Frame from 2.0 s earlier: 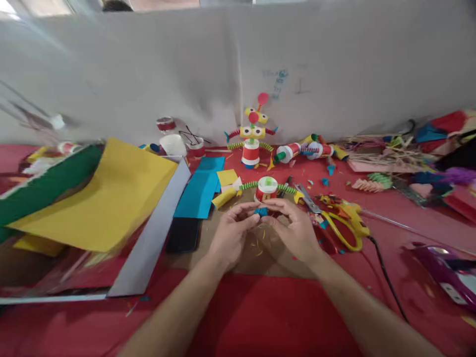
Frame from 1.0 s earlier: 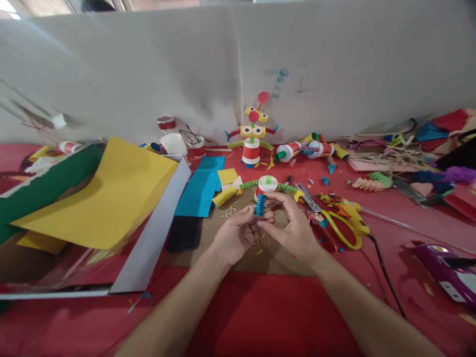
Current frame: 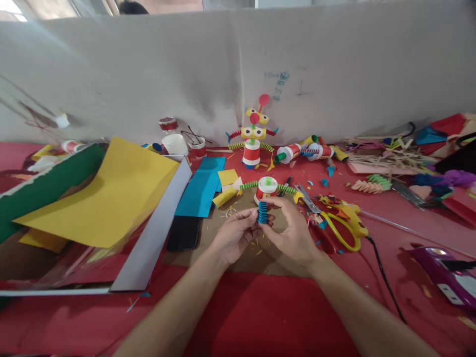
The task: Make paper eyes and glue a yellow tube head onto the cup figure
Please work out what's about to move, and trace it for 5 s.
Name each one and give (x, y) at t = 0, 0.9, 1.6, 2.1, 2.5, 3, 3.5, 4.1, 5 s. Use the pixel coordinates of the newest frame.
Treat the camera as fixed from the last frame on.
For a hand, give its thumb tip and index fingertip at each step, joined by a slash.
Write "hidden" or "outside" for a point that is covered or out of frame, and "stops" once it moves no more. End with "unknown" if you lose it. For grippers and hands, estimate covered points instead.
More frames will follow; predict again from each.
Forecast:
blue folded paper spring: (263, 212) (263, 218) (260, 207) (262, 210) (253, 201) (249, 197) (268, 170) (270, 176) (267, 189)
left hand: (259, 210)/(266, 210) (261, 223)/(266, 213) (258, 211)/(255, 198) (259, 214)/(257, 208) (252, 208)/(251, 199) (251, 207)/(249, 199) (256, 214)/(256, 201) (254, 213)/(254, 202) (259, 211)/(256, 196)
right hand: (266, 222)/(263, 200) (310, 189)/(308, 184) (268, 211)/(264, 200) (264, 217)/(259, 208) (278, 188)/(275, 178) (262, 193)/(256, 183) (273, 173)/(270, 162) (272, 179)/(268, 168) (273, 191)/(268, 182)

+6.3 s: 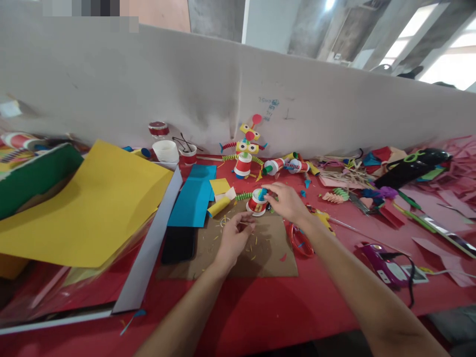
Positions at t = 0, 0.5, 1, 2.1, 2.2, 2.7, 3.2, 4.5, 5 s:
left hand: (255, 225)/(254, 214) (254, 225)/(254, 214) (257, 224)/(258, 226) (260, 199)/(260, 181) (262, 199)/(261, 181) (255, 201)/(253, 184) (257, 197)/(268, 186) (244, 211)/(248, 195) (252, 224)/(251, 218)
right hand: (266, 196)/(260, 187) (285, 184)/(276, 178) (307, 199)/(300, 197) (268, 194)/(262, 187) (268, 194)/(261, 188) (285, 191)/(277, 186) (276, 200)/(270, 194) (280, 197)/(274, 187) (292, 243)/(285, 240)

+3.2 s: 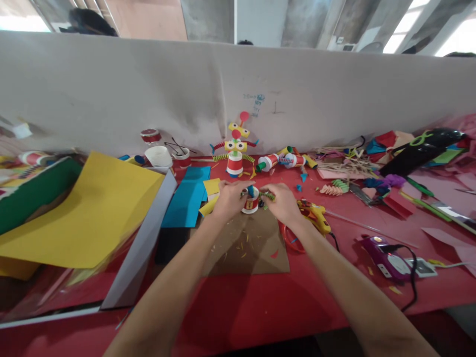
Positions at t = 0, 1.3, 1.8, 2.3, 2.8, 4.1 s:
blue folded paper spring: (251, 191) (251, 191) (251, 191) (251, 191) (248, 204) (242, 225)
left hand: (245, 195)/(255, 184) (230, 210)/(233, 194) (239, 223)/(239, 217) (244, 197)/(247, 184) (248, 210)/(249, 203) (250, 201)/(248, 192)
right hand: (263, 197)/(258, 192) (266, 194)/(259, 184) (279, 240)/(272, 237) (318, 246)/(309, 255) (315, 219)/(320, 215) (253, 192)/(249, 194)

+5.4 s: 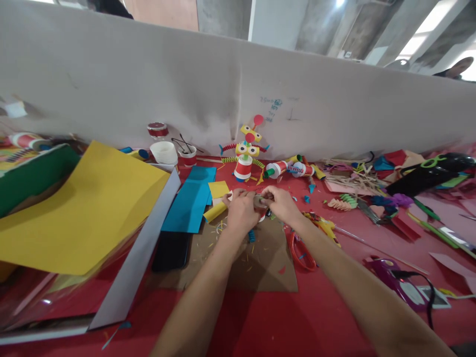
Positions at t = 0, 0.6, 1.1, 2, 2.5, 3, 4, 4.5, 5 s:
yellow hot glue gun: (326, 227) (326, 227) (326, 227) (326, 227) (323, 225) (317, 197) (282, 192) (279, 191) (278, 190)
red and white cup figure with green spring arms: (260, 208) (260, 208) (262, 218) (257, 206) stops
left hand: (257, 207)/(257, 199) (258, 208)/(257, 197) (266, 216)/(267, 206) (275, 249)/(278, 252) (256, 218)/(263, 213) (254, 220)/(261, 215) stops
right hand: (263, 202)/(261, 199) (264, 196)/(261, 193) (285, 211)/(286, 208) (294, 260)/(284, 248) (321, 228)/(324, 233) (307, 207)/(314, 201) (279, 200)/(283, 196) (279, 200)/(282, 193) (278, 199)/(281, 189)

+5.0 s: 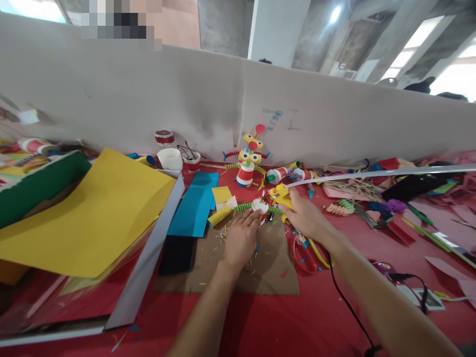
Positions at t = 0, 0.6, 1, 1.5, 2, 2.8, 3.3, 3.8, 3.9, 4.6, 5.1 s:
yellow hot glue gun: (280, 195) (280, 195) (314, 195) (330, 211) (329, 209) (330, 210) (330, 209) (330, 209) (330, 210) (330, 212) (309, 209)
left hand: (257, 227)/(265, 219) (256, 227)/(265, 220) (257, 227)/(263, 229) (261, 200)/(259, 200) (262, 198)/(261, 200) (259, 195)/(259, 194) (263, 200)/(262, 200) (263, 200)/(263, 200) (264, 201)/(264, 201) (261, 243)/(253, 239) (256, 228)/(252, 222)
right hand: (281, 204)/(284, 195) (280, 204)/(283, 194) (305, 199)/(309, 199) (320, 210)/(322, 214) (318, 210)/(318, 212) (317, 211)/(318, 213) (318, 210)/(320, 213) (318, 211)/(319, 213) (318, 210)/(319, 213) (320, 211)/(321, 213) (303, 216)/(302, 214)

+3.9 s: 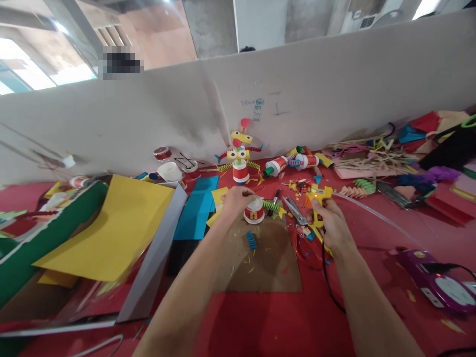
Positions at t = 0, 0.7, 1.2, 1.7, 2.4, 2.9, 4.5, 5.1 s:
yellow hot glue gun: (319, 198) (320, 200) (290, 201) (272, 196) (272, 195) (268, 195) (281, 187) (272, 194)
left hand: (255, 198)/(256, 198) (255, 242)/(249, 237) (247, 227)/(245, 221) (260, 217)/(248, 216) stops
right hand: (311, 200)/(315, 203) (312, 201)/(317, 202) (287, 210)/(289, 207) (270, 205)/(274, 201) (272, 203)/(275, 195) (268, 203)/(271, 193) (277, 195)/(281, 194) (273, 201)/(276, 195)

